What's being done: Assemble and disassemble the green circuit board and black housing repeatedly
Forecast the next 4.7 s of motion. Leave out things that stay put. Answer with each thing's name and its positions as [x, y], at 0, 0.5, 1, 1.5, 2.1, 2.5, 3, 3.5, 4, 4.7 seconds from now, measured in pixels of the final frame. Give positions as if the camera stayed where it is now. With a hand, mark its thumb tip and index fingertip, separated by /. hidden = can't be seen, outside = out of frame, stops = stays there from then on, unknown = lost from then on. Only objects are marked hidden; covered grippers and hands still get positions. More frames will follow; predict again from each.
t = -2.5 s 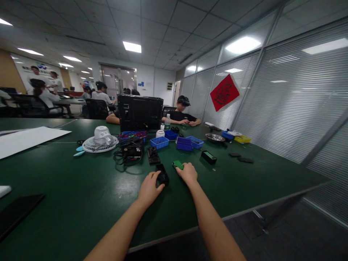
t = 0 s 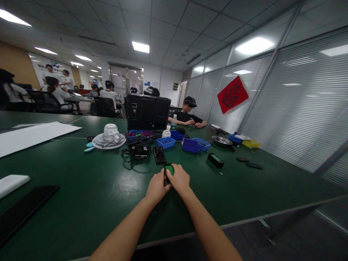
green circuit board: [170, 171] [167, 174] [163, 174] [157, 176] [98, 177] [81, 173] [97, 177] [155, 179] [163, 176] hidden
black plastic housing: [168, 175] [166, 178] [162, 176] [157, 176] [105, 175] [91, 172] [105, 176] [155, 179] [160, 176] [179, 170]
left hand: [169, 184]/[165, 169] [170, 182]/[164, 168] [166, 181]/[161, 176] [154, 183]/[152, 170] [105, 179]/[96, 167] [92, 175]/[74, 171] [108, 179]/[96, 171] [159, 190]/[149, 173] [153, 187]/[155, 172] [153, 183]/[153, 169]
right hand: [169, 170]/[172, 166] [171, 169]/[169, 175] [168, 172]/[166, 174] [169, 171]/[168, 173] [168, 172]/[167, 175] [168, 172]/[167, 175] [168, 172]/[167, 175] [168, 173]/[167, 175] [160, 179]/[162, 168] [180, 169]/[182, 165]

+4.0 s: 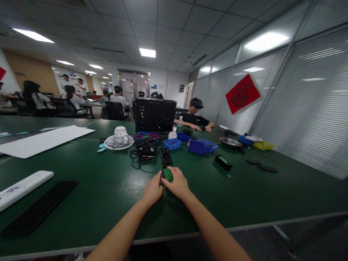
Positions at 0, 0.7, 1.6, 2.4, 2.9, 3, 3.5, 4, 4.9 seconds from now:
green circuit board: [168, 175] hidden hidden [194, 170] [194, 170] [194, 170] [194, 170] [193, 171] [188, 171]
black plastic housing: [166, 176] [185, 170] [189, 171] [194, 164] [181, 163] [179, 168] [177, 169] [178, 173] [178, 173]
right hand: [166, 178]/[168, 168] [186, 169]/[188, 165] [193, 167]/[193, 167] [193, 166]/[198, 165] [182, 168]/[186, 160] [179, 172]/[182, 163] [177, 174]/[175, 170] [198, 166]/[201, 171] [193, 166]/[193, 167]

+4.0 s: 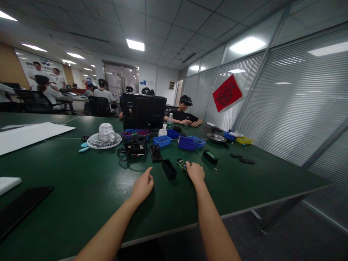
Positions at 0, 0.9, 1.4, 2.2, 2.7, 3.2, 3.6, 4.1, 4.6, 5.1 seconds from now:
green circuit board: [183, 167] [178, 167] [179, 166] [177, 156] [168, 160] [169, 161] [168, 164] [166, 166] [154, 171] [151, 170]
black plastic housing: [169, 169] [169, 169] [169, 169] [169, 169] [169, 169] [169, 169] [167, 169] [165, 168] [155, 174] [152, 172]
right hand: [188, 162]/[191, 166] [183, 162]/[183, 163] [177, 168]/[183, 167] [177, 159]/[181, 155] [169, 162]/[172, 158] [169, 164]/[172, 160] [167, 166]/[170, 162] [164, 168]/[168, 163] [159, 165]/[159, 165] [161, 166]/[161, 167]

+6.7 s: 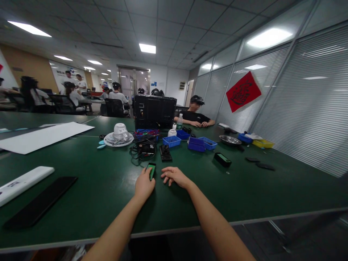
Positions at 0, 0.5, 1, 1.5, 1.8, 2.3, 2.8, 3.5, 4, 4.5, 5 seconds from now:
green circuit board: [151, 171] [130, 170] [125, 170] [119, 169] [119, 169] [119, 169] [113, 169] [102, 168] [127, 166] [149, 168] [152, 168]
black plastic housing: [151, 173] [130, 173] [125, 172] [120, 172] [120, 172] [120, 172] [113, 171] [103, 170] [128, 168] [149, 170] [152, 171]
left hand: [152, 178]/[151, 168] [133, 176]/[131, 167] [134, 168]/[132, 161] [148, 160]/[147, 153] [149, 158]/[148, 151] [153, 158]/[152, 151] [133, 166]/[132, 159] [109, 173]/[94, 177] [129, 174]/[119, 174] [153, 176]/[143, 174] [154, 180]/[148, 162]
right hand: [165, 175]/[162, 171] [165, 175]/[163, 171] [165, 174]/[163, 171] [164, 175]/[162, 172] [164, 175]/[160, 172] [163, 175]/[160, 173] [164, 174]/[161, 173] [166, 174]/[163, 171] [166, 173]/[163, 171] [167, 174]/[164, 172] [164, 173]/[162, 164]

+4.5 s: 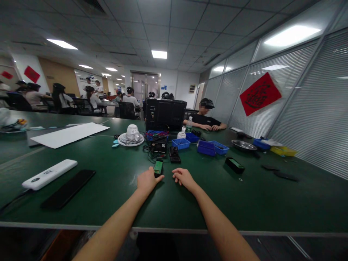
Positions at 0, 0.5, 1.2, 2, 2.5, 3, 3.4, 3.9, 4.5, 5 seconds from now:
green circuit board: [158, 167] [161, 168] [175, 167] [174, 158] [170, 166] [192, 163] hidden hidden hidden [206, 166]
black plastic housing: [158, 170] [161, 171] [175, 170] [174, 159] [170, 167] [189, 165] [195, 166] [196, 165] [204, 165] [210, 154]
left hand: [162, 176]/[152, 173] [163, 180]/[158, 162] [164, 182]/[168, 174] [162, 179]/[166, 173] [157, 173]/[159, 170] stops
right hand: [175, 175]/[173, 173] [173, 173]/[171, 165] [175, 173]/[177, 166] [172, 164]/[175, 158] [168, 171]/[173, 165] [189, 166]/[193, 166] [197, 163]/[202, 166] [195, 166]/[202, 167] [204, 164]/[209, 168] [207, 160]/[214, 157]

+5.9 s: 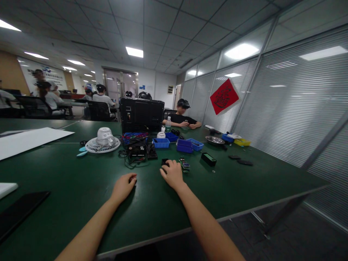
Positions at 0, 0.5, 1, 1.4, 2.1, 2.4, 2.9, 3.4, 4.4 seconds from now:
green circuit board: [185, 165] [184, 166] [178, 165] [179, 165] [178, 162] [174, 157] [167, 160] [166, 162] [165, 166]
right hand: [164, 169]/[165, 168] [190, 161]/[190, 166] [177, 168]/[180, 161] [182, 164]/[185, 168] [178, 164]/[182, 166] [175, 158]/[178, 155] [167, 162]/[170, 159] [165, 164]/[169, 161] [164, 171]/[170, 161]

